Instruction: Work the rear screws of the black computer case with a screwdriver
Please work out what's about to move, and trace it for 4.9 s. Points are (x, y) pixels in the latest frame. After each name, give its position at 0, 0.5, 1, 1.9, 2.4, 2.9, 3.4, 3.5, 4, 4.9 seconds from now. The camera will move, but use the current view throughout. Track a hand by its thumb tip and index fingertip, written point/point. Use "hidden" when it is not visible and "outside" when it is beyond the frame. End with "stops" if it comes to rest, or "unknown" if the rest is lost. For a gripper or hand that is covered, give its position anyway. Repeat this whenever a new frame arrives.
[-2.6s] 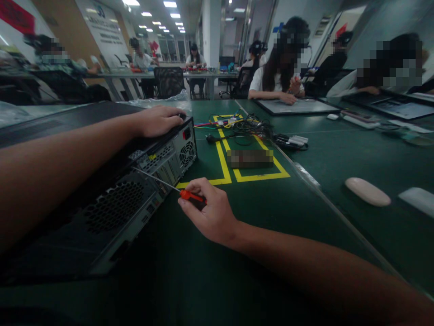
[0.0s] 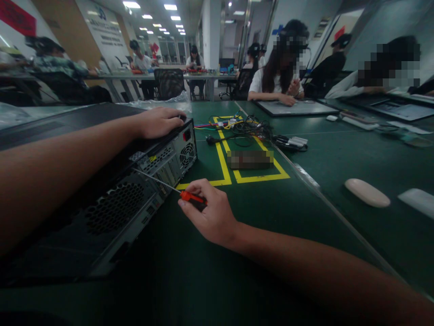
left hand: (186, 121)/(184, 117) (185, 121)/(186, 118) (186, 124)/(193, 117) (184, 118)/(186, 117) (184, 118)/(186, 118) (186, 120)/(186, 118) stops

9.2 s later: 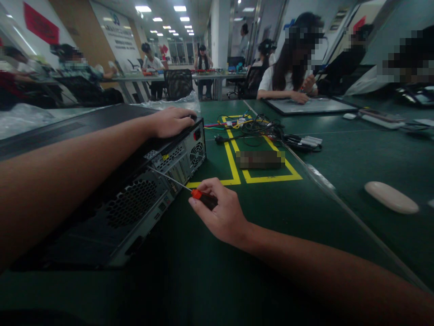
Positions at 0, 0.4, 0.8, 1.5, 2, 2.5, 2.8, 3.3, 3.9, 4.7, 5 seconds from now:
left hand: (195, 120)/(198, 118) (195, 123)/(200, 118) (196, 122)/(201, 118) (195, 124)/(201, 117) (196, 123)/(201, 118) (197, 124)/(199, 116) (190, 140)/(195, 126) (106, 194)/(131, 168) (90, 231)/(87, 196) (93, 232)/(87, 194) (89, 229)/(78, 198)

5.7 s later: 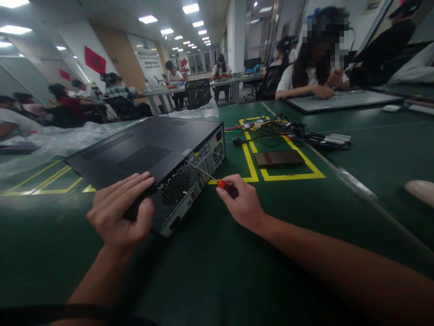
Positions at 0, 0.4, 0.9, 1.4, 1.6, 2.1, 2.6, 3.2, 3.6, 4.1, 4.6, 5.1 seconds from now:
left hand: (150, 201)/(157, 179) (158, 168)/(163, 142) (228, 130)/(222, 122) (224, 130)/(224, 123) (223, 129)/(225, 123) (220, 129)/(224, 124) (226, 131)/(226, 129) (221, 123)/(220, 127) (215, 126)/(214, 132) stops

